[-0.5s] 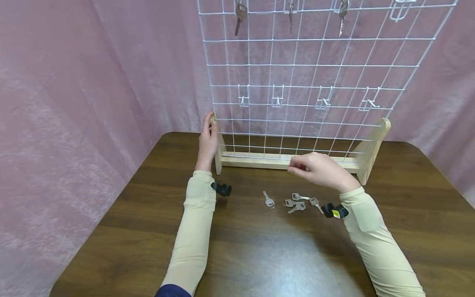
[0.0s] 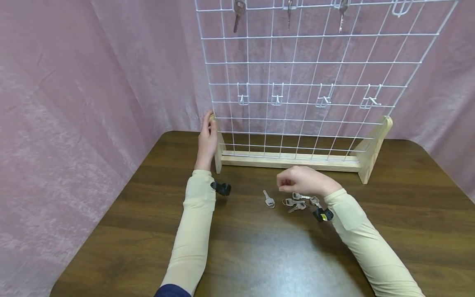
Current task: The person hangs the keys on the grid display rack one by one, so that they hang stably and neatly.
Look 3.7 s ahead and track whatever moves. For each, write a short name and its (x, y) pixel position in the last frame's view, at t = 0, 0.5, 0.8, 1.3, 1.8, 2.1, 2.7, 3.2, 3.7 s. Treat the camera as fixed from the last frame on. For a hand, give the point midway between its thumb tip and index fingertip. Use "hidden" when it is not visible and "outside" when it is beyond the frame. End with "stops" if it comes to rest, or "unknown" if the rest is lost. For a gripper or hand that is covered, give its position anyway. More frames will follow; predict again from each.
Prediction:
silver key with ring: (300, 196) (299, 197) (299, 197) (305, 186) (309, 177) (313, 175) (323, 167) (328, 160) (332, 153)
right hand: (280, 190) (293, 197) (295, 196) (302, 178) (307, 171) (311, 167) (321, 160) (327, 150) (332, 143)

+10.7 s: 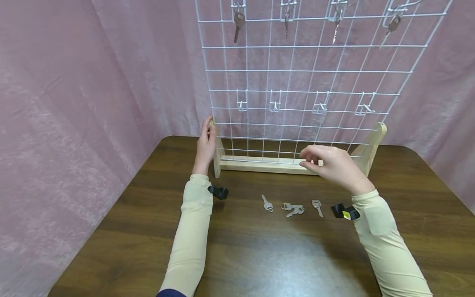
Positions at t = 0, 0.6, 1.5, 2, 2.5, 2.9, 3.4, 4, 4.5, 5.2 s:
silver key with ring: (267, 204) (267, 204) (268, 205) (269, 206) (268, 206) (268, 207) (267, 208) (266, 207) (275, 199) (287, 178)
right hand: (299, 161) (277, 179) (268, 210) (272, 214) (273, 212) (272, 212) (271, 209) (272, 206) (273, 194) (283, 172)

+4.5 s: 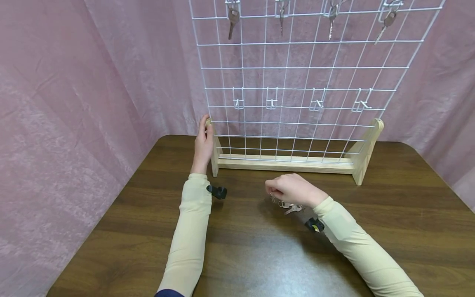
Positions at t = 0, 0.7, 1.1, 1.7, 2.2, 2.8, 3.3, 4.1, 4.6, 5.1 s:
silver key with ring: (273, 198) (284, 177) (289, 172) (291, 159) (286, 143) (267, 128) (252, 120) (240, 115) stops
right hand: (271, 192) (280, 171) (286, 166) (289, 151) (283, 136) (264, 115) (250, 106) (237, 101) stops

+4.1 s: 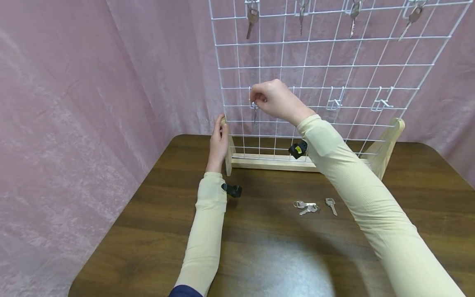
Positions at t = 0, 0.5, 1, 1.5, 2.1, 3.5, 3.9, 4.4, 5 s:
silver key with ring: (310, 210) (310, 210) (310, 210) (310, 210) (310, 210) (308, 208) (309, 208) (309, 199) (305, 181)
right hand: (253, 100) (253, 103) (253, 101) (259, 104) (281, 142) (306, 204) (311, 200) (306, 189) (301, 172)

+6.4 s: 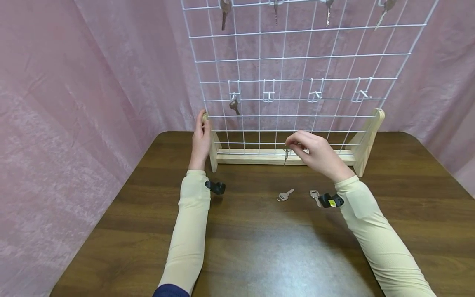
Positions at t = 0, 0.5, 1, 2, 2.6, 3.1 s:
silver key with ring: (286, 155) (284, 149) (274, 120) (268, 108) stops
right hand: (286, 146) (282, 138) (276, 109) (269, 95) stops

